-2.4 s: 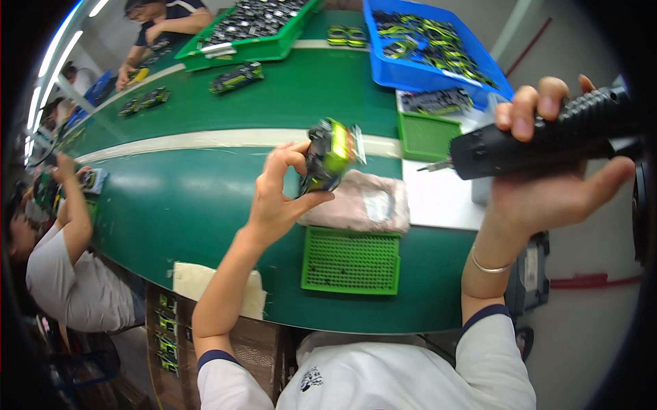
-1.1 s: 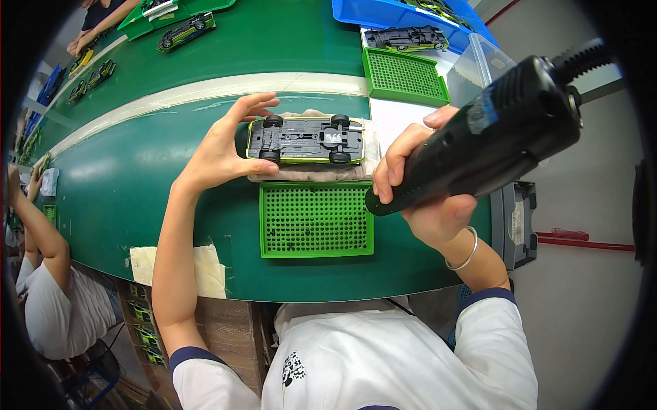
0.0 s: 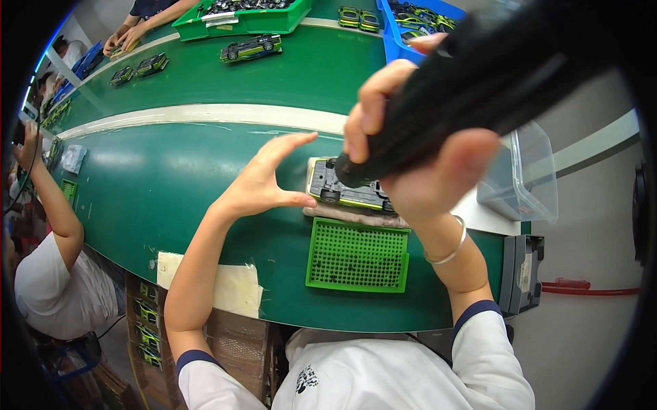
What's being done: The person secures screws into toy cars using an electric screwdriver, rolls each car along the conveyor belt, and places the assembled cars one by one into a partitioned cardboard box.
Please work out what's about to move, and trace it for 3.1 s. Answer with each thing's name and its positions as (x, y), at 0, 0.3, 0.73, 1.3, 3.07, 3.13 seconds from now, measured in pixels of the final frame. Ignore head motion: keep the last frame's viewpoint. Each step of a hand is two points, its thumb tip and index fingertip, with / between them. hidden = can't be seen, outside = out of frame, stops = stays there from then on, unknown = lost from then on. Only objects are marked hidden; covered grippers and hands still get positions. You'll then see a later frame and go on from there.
black electric screwdriver: (472, 87) (373, 59) (349, 72) (463, 166) (510, 133) (509, 132)
left hand: (318, 205)/(320, 137) (317, 207)/(319, 159) (321, 207)/(324, 159) (318, 206)/(324, 159) (333, 209)/(336, 160) (331, 210)/(334, 158)
right hand: (440, 134)/(408, 54) (314, 110)/(327, 48) (322, 131)/(308, 67) (565, 274)/(460, 91) (517, 183)/(457, 108) (519, 181)/(455, 108)

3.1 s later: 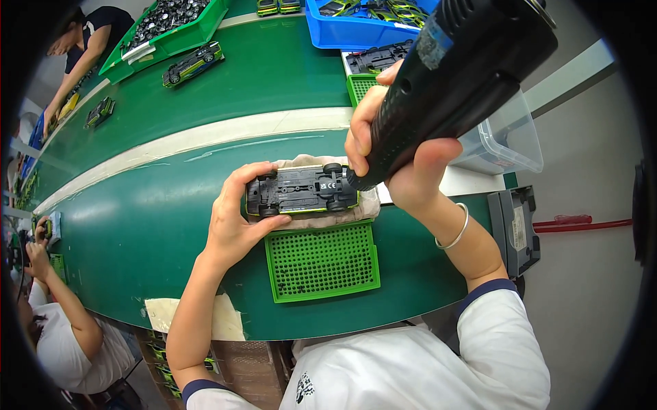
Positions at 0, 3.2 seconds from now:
black electric screwdriver: (452, 87) (591, 143)
black and lime toy car: (302, 191) (183, 71)
left hand: (283, 218)/(268, 166) (183, 143)/(146, 31)

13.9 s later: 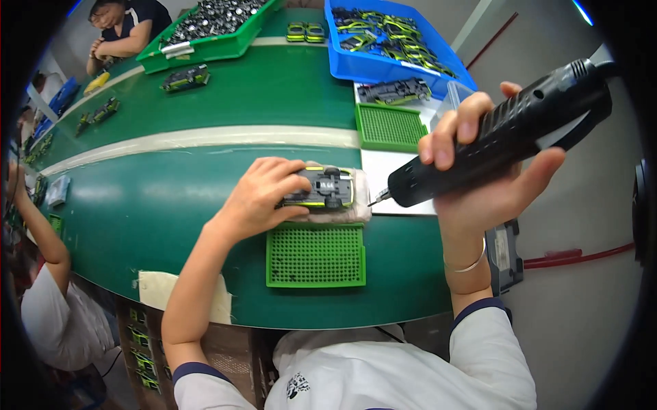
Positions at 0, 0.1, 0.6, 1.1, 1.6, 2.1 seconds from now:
black electric screwdriver: (498, 135) (485, 162) (442, 191) (442, 195) (454, 202) (271, 88)
left hand: (301, 207)/(302, 182) (304, 209)/(307, 185) (308, 212)/(315, 173) (297, 214)/(300, 146) (280, 216)/(290, 162) (282, 219)/(284, 170)
right hand: (572, 162)/(499, 69) (543, 210)/(478, 107) (454, 248)/(405, 168) (436, 271)/(392, 176) (504, 302)/(436, 129) (264, 124)/(250, 75)

